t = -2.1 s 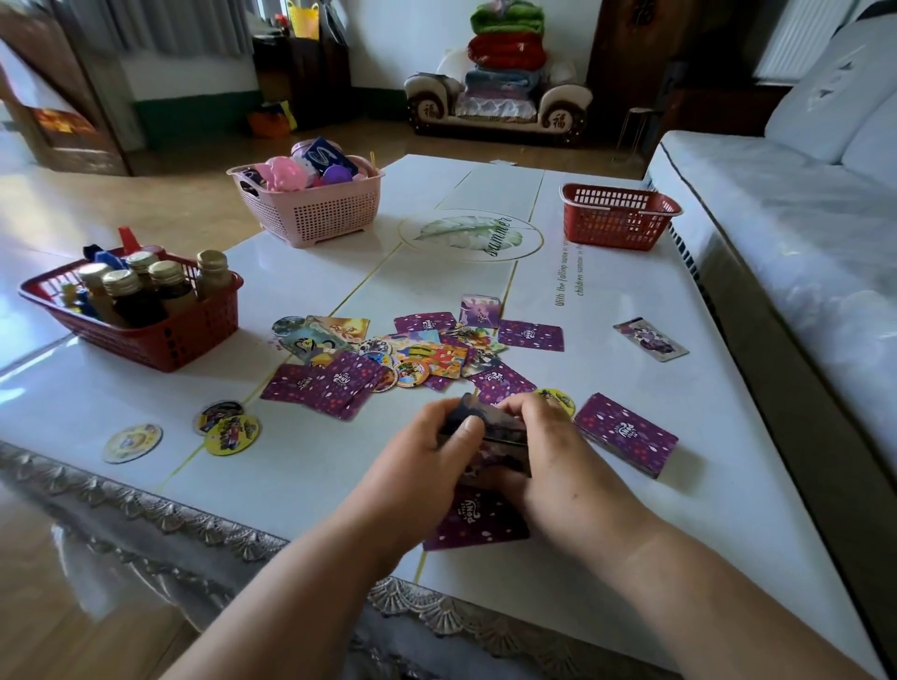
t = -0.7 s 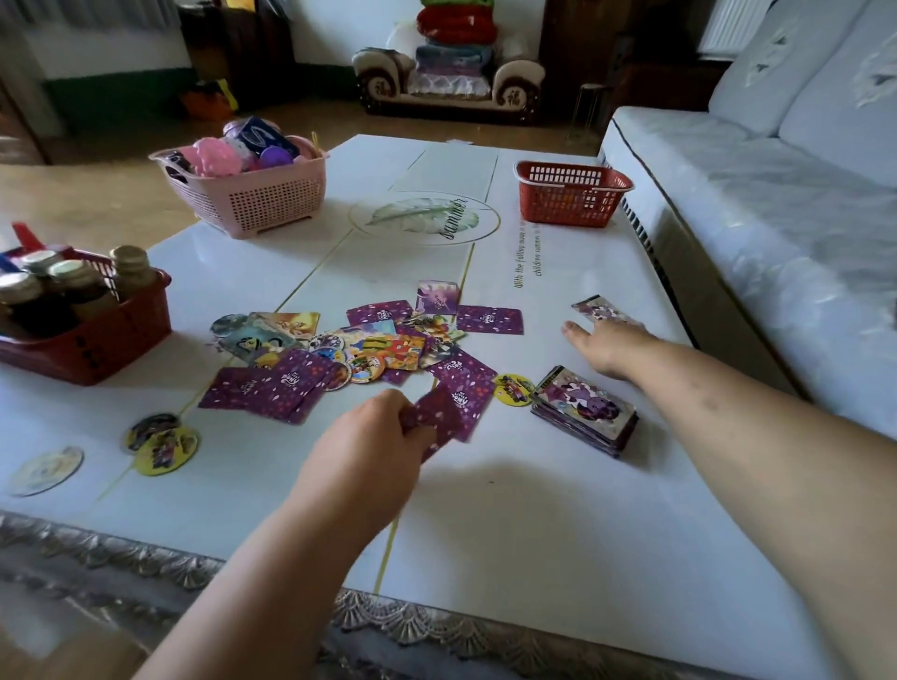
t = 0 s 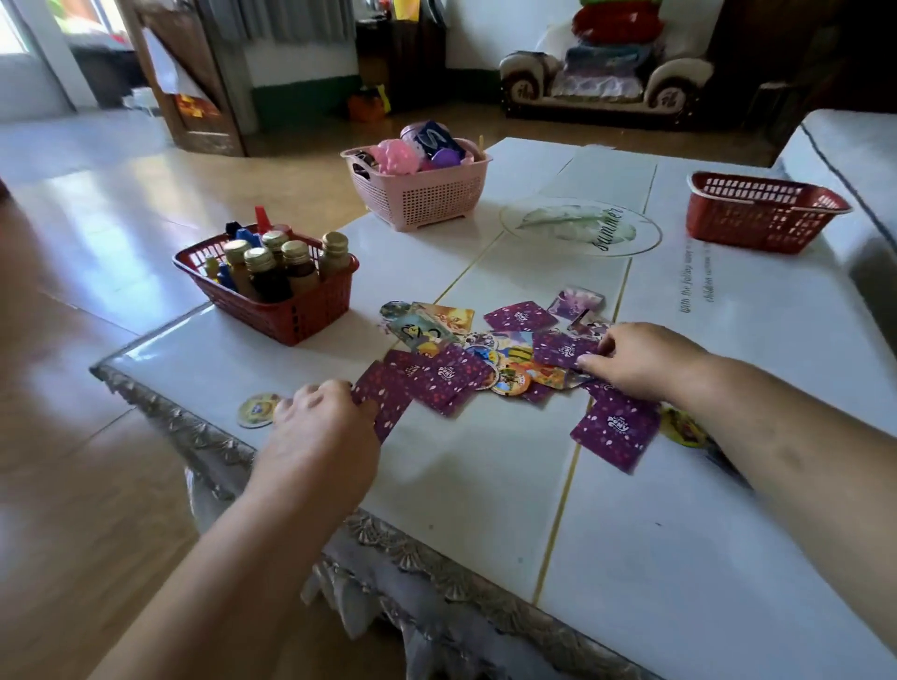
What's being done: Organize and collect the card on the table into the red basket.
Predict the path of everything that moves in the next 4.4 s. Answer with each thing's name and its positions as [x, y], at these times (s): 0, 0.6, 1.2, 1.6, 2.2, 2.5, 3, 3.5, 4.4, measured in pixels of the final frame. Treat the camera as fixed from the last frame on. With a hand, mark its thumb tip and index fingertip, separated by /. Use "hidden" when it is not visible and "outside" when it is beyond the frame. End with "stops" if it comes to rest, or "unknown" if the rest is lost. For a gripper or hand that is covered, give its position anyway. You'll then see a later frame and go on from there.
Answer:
small bunch of purple cards: [380, 398] [399, 441] [398, 400] [396, 421] [392, 417] [399, 404] [358, 385] [345, 356] [482, 451]
bunch of purple and picture cards: [443, 376] [429, 395] [510, 421] [503, 396] [452, 441] [503, 355] [459, 369] [425, 330] [491, 400]
left hand: [359, 389]/[347, 410] [369, 443]/[346, 433] [384, 380]/[367, 410] [382, 406]/[365, 426] [376, 414]/[360, 426] [382, 397]/[362, 417] [342, 372]/[332, 398] [329, 348]/[321, 369] [443, 453]/[456, 422]
right hand: [575, 358]/[600, 358] [478, 397]/[417, 371] [513, 450]/[522, 422] [496, 394]/[523, 403] [437, 461]/[471, 436] [506, 373]/[497, 333] [455, 407]/[461, 374] [406, 350]/[452, 326] [474, 420]/[483, 395]

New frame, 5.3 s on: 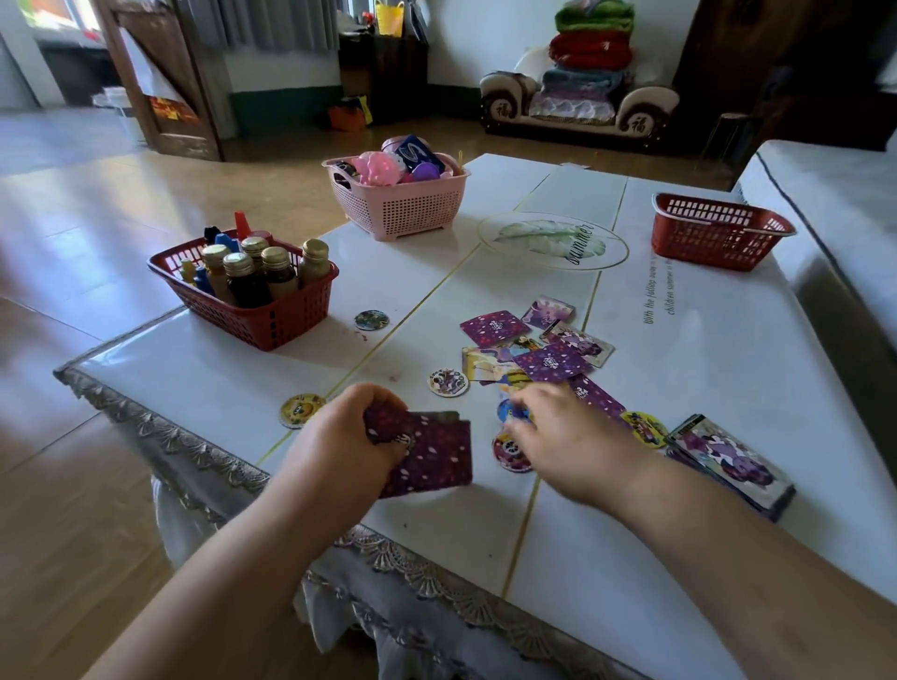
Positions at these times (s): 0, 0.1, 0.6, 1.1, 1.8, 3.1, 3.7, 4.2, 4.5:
small bunch of purple cards: [423, 450] [402, 426] [407, 455] [407, 461] [405, 459] [412, 441] [443, 431] [429, 417] [427, 421]
bunch of purple and picture cards: [552, 363] [552, 363] [544, 420] [527, 397] [513, 384] [564, 420] [544, 392] [526, 336] [506, 369]
left hand: [400, 442]/[407, 406] [378, 424]/[378, 391] [384, 441]/[386, 411] [382, 448]/[389, 419] [372, 438]/[380, 412] [380, 429]/[385, 406] [413, 418]/[415, 396] [398, 403]/[401, 381] [396, 403]/[400, 382]
right hand: [506, 411]/[500, 393] [487, 459]/[462, 427] [523, 428]/[527, 376] [502, 384]/[525, 386] [480, 406]/[510, 378] [543, 430]/[567, 430] [508, 415]/[546, 388] [521, 360]/[535, 342] [538, 402]/[493, 346]

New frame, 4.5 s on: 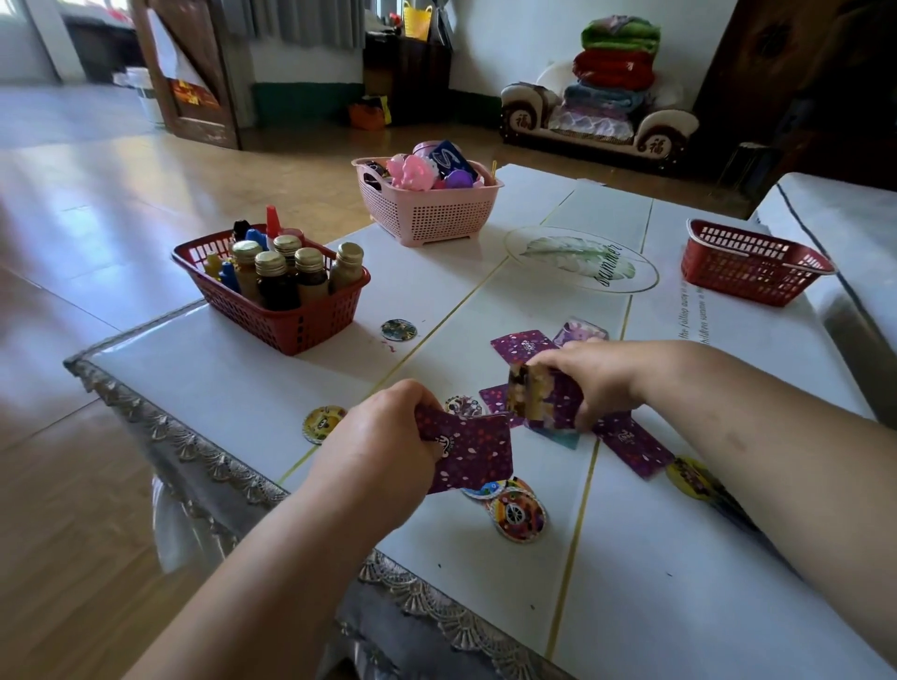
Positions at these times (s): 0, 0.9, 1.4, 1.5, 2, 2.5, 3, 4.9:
small bunch of purple cards: [467, 450] [476, 419] [543, 442] [570, 475] [650, 507] [673, 530] [776, 505] hidden
bunch of purple and picture cards: [544, 395] [515, 347] [604, 392] [636, 449] hidden hidden hidden hidden
lilac picture card: [580, 334] [580, 334] [580, 334] [580, 334] [580, 334] [580, 334] [580, 334] [558, 344]
purple patterned card: [635, 444] [635, 444] [635, 444] [635, 444] [635, 444] [635, 444] [635, 444] [565, 311]
left hand: [433, 428]/[440, 405] [443, 398]/[446, 380] [497, 431]/[499, 344] [529, 457]/[531, 366] [700, 527]/[655, 440] [659, 469]/[681, 481] [621, 449]/[627, 429] [425, 345]/[424, 322]
right hand: [575, 434]/[527, 368] [519, 378]/[513, 335] [603, 414]/[608, 403] [629, 452]/[628, 453] [640, 559]/[644, 493] [643, 540]/[641, 491] [779, 474]/[782, 506] [548, 341]/[565, 339]

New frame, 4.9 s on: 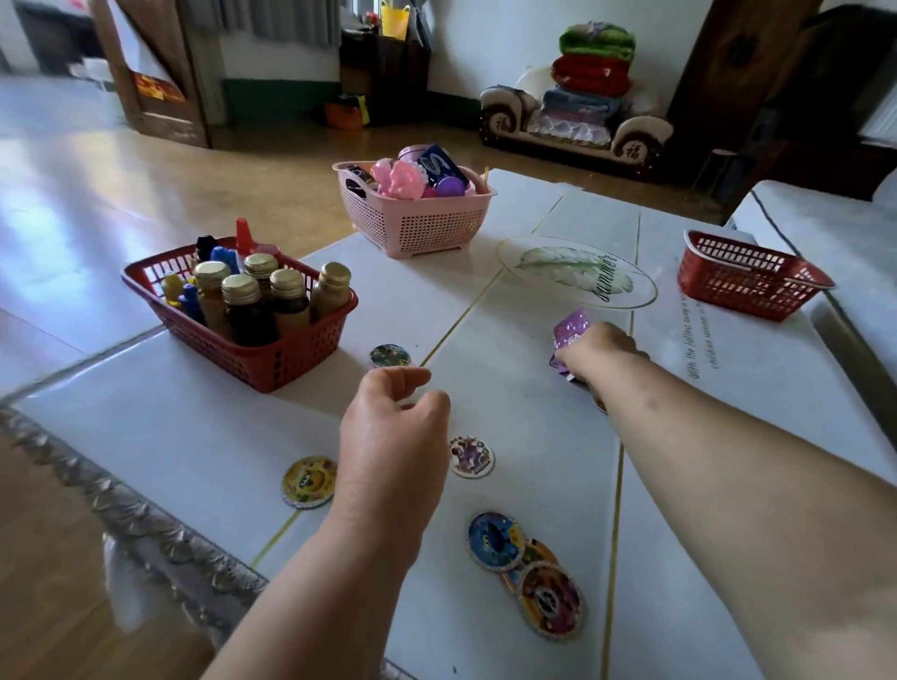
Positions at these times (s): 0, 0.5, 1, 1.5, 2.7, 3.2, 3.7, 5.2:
lilac picture card: [563, 366] [526, 366] [789, 478] hidden hidden hidden hidden hidden
purple patterned card: [572, 331] [522, 336] [767, 416] [836, 539] hidden hidden hidden hidden
bunch of round cartoon tokens: [527, 572] [527, 572] [527, 572] [527, 572] [493, 534] [474, 499] [487, 521] [503, 561]
left hand: [430, 386]/[427, 358] [435, 387]/[431, 360] [574, 445]/[571, 418] [607, 469]/[607, 439] [494, 536]/[408, 455] [454, 404]/[424, 360] [464, 541]/[457, 470] [428, 515]/[399, 469]
right hand: [554, 363]/[571, 360] [525, 369]/[547, 310] [794, 438]/[756, 372] [839, 492]/[821, 462] [493, 539]/[497, 430] [462, 523]/[490, 415] [484, 527]/[484, 448] [511, 603]/[547, 526]

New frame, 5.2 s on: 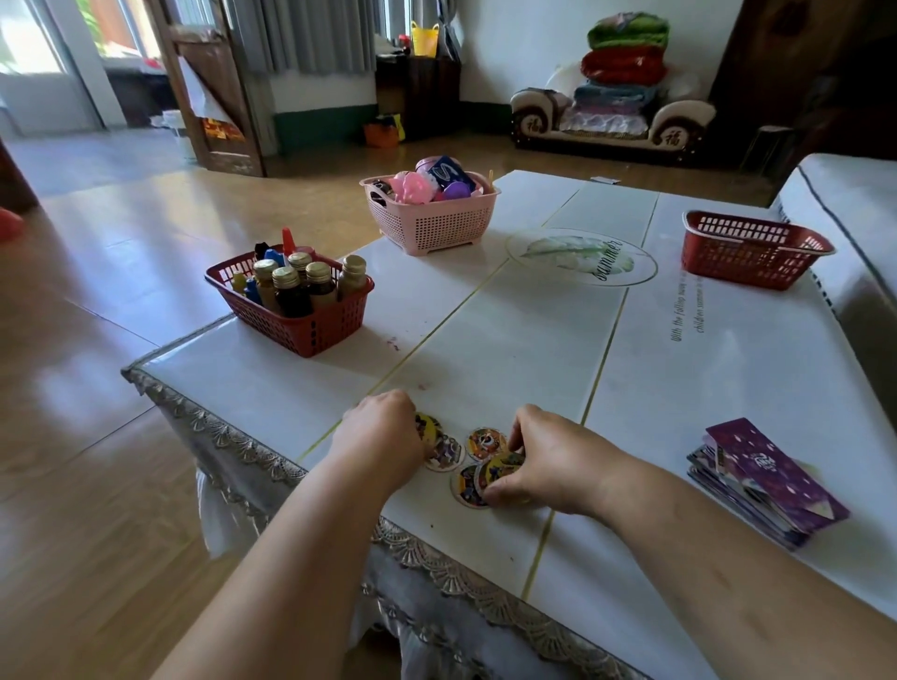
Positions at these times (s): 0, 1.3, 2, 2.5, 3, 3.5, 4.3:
stack of purple cards: [767, 480] [767, 480] [767, 480] [733, 475] [731, 479] stops
bunch of round cartoon tokens: [467, 457] [476, 447] [545, 450] [604, 454] [607, 460] [604, 464] [616, 478]
left hand: [423, 440]/[403, 410] [439, 447]/[457, 424] [619, 452]/[626, 443] [588, 439]/[598, 433] [596, 441]/[603, 434] [594, 445]/[597, 438] [595, 460]/[616, 454]
right hand: [476, 491]/[510, 443] [477, 461]/[501, 421] [582, 456]/[576, 444] [700, 490]/[743, 425] [698, 509]/[740, 426] [742, 477]/[758, 441] [715, 516]/[742, 470]

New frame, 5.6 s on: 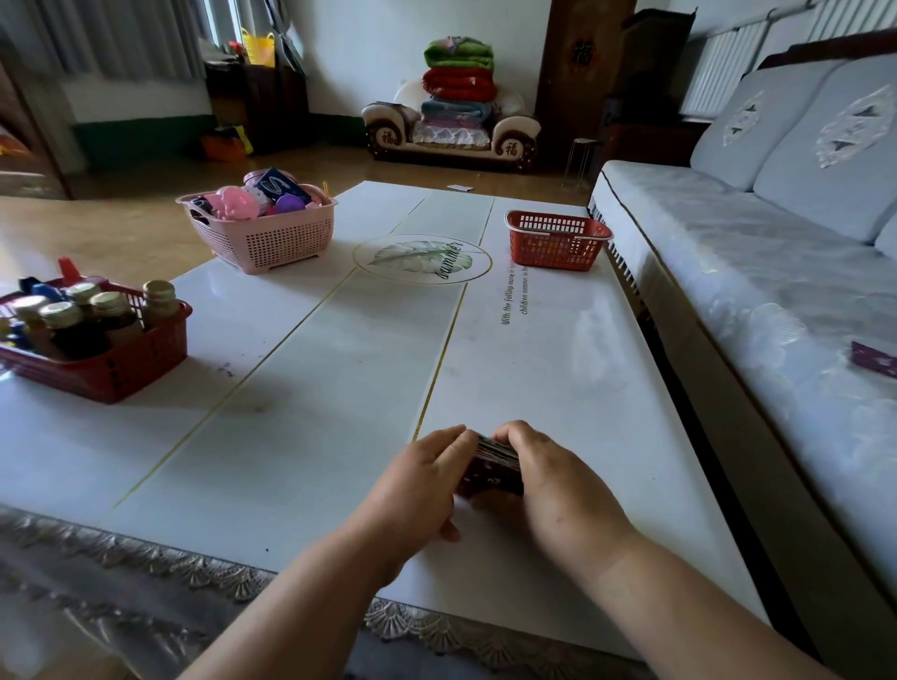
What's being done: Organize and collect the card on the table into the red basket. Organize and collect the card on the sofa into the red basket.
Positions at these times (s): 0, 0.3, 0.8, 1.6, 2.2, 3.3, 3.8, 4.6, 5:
stack of purple cards: [491, 467] [483, 465] [471, 450] [375, 349] [423, 427] outside outside [607, 145] [551, 214]
left hand: [468, 433]/[498, 444] [468, 439]/[485, 456] [405, 403]/[432, 421] [357, 339]/[382, 349] [345, 386]/[380, 401] outside outside [580, 138]/[589, 149] [556, 180]/[568, 188]
right hand: [466, 489]/[484, 435] [466, 474]/[478, 426] [464, 445]/[472, 423] [372, 370]/[380, 356] [411, 442]/[417, 424] outside outside [610, 147]/[599, 157] [555, 216]/[551, 219]

